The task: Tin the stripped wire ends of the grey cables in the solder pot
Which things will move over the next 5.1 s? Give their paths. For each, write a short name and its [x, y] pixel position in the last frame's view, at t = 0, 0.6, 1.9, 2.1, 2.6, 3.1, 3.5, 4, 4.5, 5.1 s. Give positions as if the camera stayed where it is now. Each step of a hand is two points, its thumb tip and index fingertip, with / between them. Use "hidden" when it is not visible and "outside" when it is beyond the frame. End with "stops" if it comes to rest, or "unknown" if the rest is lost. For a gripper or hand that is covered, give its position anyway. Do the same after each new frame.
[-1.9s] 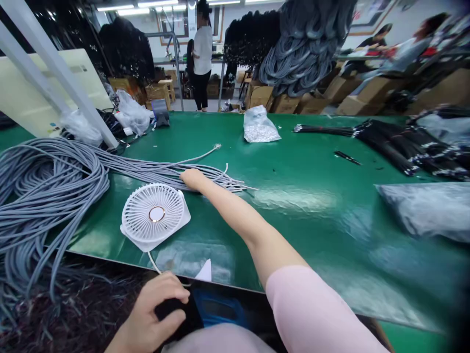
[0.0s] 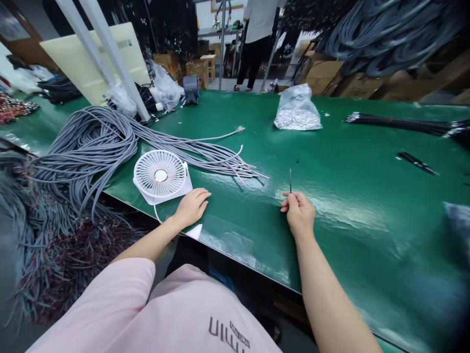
white desk fan: [162, 176] [149, 165] [149, 161] stops
thin dark pick tool: [291, 184] [289, 182] [259, 165] [247, 165] [249, 172] [240, 174] [247, 175] [240, 175] stops
left hand: [204, 201]/[209, 194] [179, 178]/[175, 169] [226, 173]/[229, 177] [227, 172]/[233, 173] [229, 173]/[235, 172] [231, 175]/[236, 176] [230, 172]/[234, 174] [231, 176]/[235, 179] [229, 170]/[232, 175] [228, 171]/[232, 175]
right hand: [288, 193]/[282, 195] [287, 193]/[283, 194] [261, 171]/[254, 169] [250, 171]/[244, 166] [252, 178]/[247, 172] [247, 179]/[239, 175] [250, 180]/[244, 177] [242, 181]/[234, 179] [246, 180]/[240, 179] [245, 180]/[238, 180]

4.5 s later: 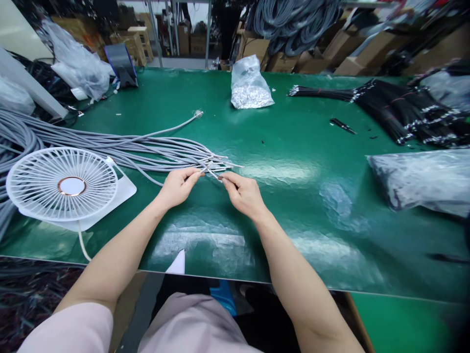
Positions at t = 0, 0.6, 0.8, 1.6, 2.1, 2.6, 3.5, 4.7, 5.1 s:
thin dark pick tool: [220, 176] [218, 177] [216, 178] [213, 179] [212, 179] [210, 180] [221, 175] [215, 183] [215, 183]
single grey cable: [201, 173] [201, 173] [202, 174] [196, 172] [198, 174] [200, 176] [199, 177] [205, 181] [201, 177]
left hand: [200, 173]/[205, 177] [200, 174]/[204, 176] [200, 175]/[205, 178] [196, 171]/[199, 178] [198, 173]/[200, 181] [200, 177]/[202, 185] [199, 178]/[201, 187] [204, 183]/[207, 184] [201, 178]/[201, 183]
right hand: [224, 180]/[216, 179] [223, 181]/[214, 180] [221, 181]/[212, 182] [218, 182]/[211, 186] [215, 183]/[209, 186] [213, 183]/[206, 187] [225, 180]/[216, 181] [216, 186]/[212, 191] [218, 186]/[215, 192]

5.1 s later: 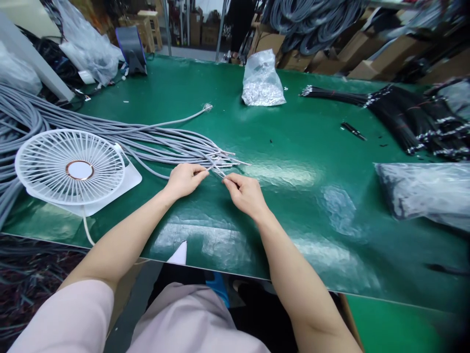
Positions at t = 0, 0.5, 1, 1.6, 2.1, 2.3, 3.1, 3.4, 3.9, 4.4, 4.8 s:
thin dark pick tool: [222, 177] [222, 177] [221, 177] [218, 177] [218, 179] [219, 178] [220, 174] [217, 177] [216, 177] [190, 212] [224, 176]
right hand: [225, 181]/[221, 187] [223, 179]/[220, 186] [224, 179]/[220, 186] [221, 177]/[216, 183] [219, 183]/[215, 190] [223, 180]/[219, 187] [225, 177]/[218, 181] [220, 180]/[212, 182] [218, 179]/[211, 183] [204, 202]/[198, 209] [230, 179]/[222, 178]

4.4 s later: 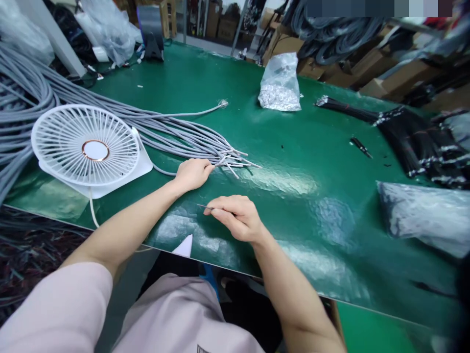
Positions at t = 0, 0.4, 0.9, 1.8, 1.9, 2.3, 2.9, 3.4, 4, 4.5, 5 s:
thin dark pick tool: [205, 207] [238, 175] [239, 176] [232, 174] [232, 171] [223, 173] [236, 174] [238, 176] [252, 168] [235, 174] [235, 177]
single grey cable: [214, 166] [219, 170] [223, 170] [223, 173] [223, 170] [218, 172] [221, 169] stops
left hand: [216, 167]/[213, 174] [217, 170]/[219, 173] [220, 171]/[226, 157] [220, 174]/[227, 149] [221, 172]/[225, 145] [218, 174]/[217, 148] [221, 172]/[219, 172] stops
right hand: [221, 199]/[213, 205] [244, 179]/[235, 177] [242, 180]/[235, 179] [234, 177]/[229, 183] [233, 174]/[229, 181] [228, 177]/[223, 184] [240, 177]/[236, 184] [240, 179]/[236, 185] [251, 174]/[242, 176] [238, 179]/[231, 181] [237, 181]/[233, 187]

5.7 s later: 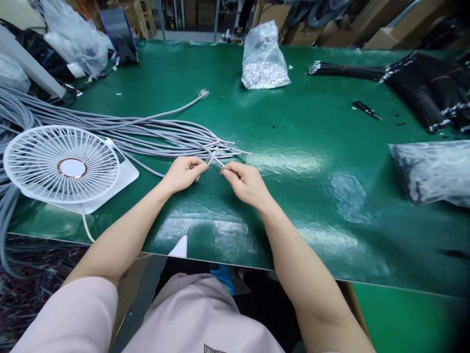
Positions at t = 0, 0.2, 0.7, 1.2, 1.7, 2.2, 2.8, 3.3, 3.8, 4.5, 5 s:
thin dark pick tool: [221, 169] [218, 171] [230, 161] [218, 170] [212, 175] [205, 185] [224, 171] [220, 173] [221, 174] [217, 175] [212, 174]
single grey cable: [208, 164] [208, 166] [201, 161] [203, 168] [204, 173] stops
left hand: [209, 166]/[205, 173] [209, 167]/[205, 175] [202, 165]/[203, 163] [202, 168]/[203, 175] [202, 173]/[203, 180] [203, 169]/[201, 177] [204, 171]/[207, 172] [203, 173]/[208, 161] [202, 174]/[208, 159] [203, 175]/[209, 159] [204, 175]/[202, 170]
right hand: [225, 171]/[222, 178] [220, 175]/[218, 182] [234, 163]/[229, 169] [221, 173]/[217, 178] [215, 178]/[215, 186] [208, 190]/[210, 199] [225, 174]/[228, 184] [222, 176]/[225, 186] [223, 177]/[227, 186] [220, 177]/[223, 187] [214, 176]/[215, 185]

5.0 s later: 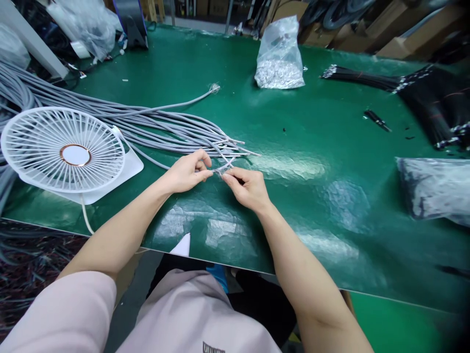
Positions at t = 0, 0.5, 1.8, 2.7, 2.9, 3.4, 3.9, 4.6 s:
thin dark pick tool: [221, 174] [226, 172] [225, 168] [227, 173] [226, 172] [222, 175] [229, 173] [224, 193]
single grey cable: [214, 172] [213, 168] [208, 159] [213, 167] [213, 167] [213, 169] [216, 167] [212, 160]
left hand: [212, 173]/[210, 168] [211, 170]/[220, 168] [206, 158]/[206, 159] [211, 166]/[211, 168] [211, 166]/[211, 169] [212, 168]/[212, 170] [207, 167]/[218, 169] [208, 164]/[218, 150]
right hand: [224, 175]/[223, 185] [227, 173]/[227, 182] [229, 173]/[225, 179] [230, 176]/[229, 181] [227, 176]/[228, 180] [222, 177]/[228, 181] [229, 177]/[236, 181] [224, 193]/[229, 201]

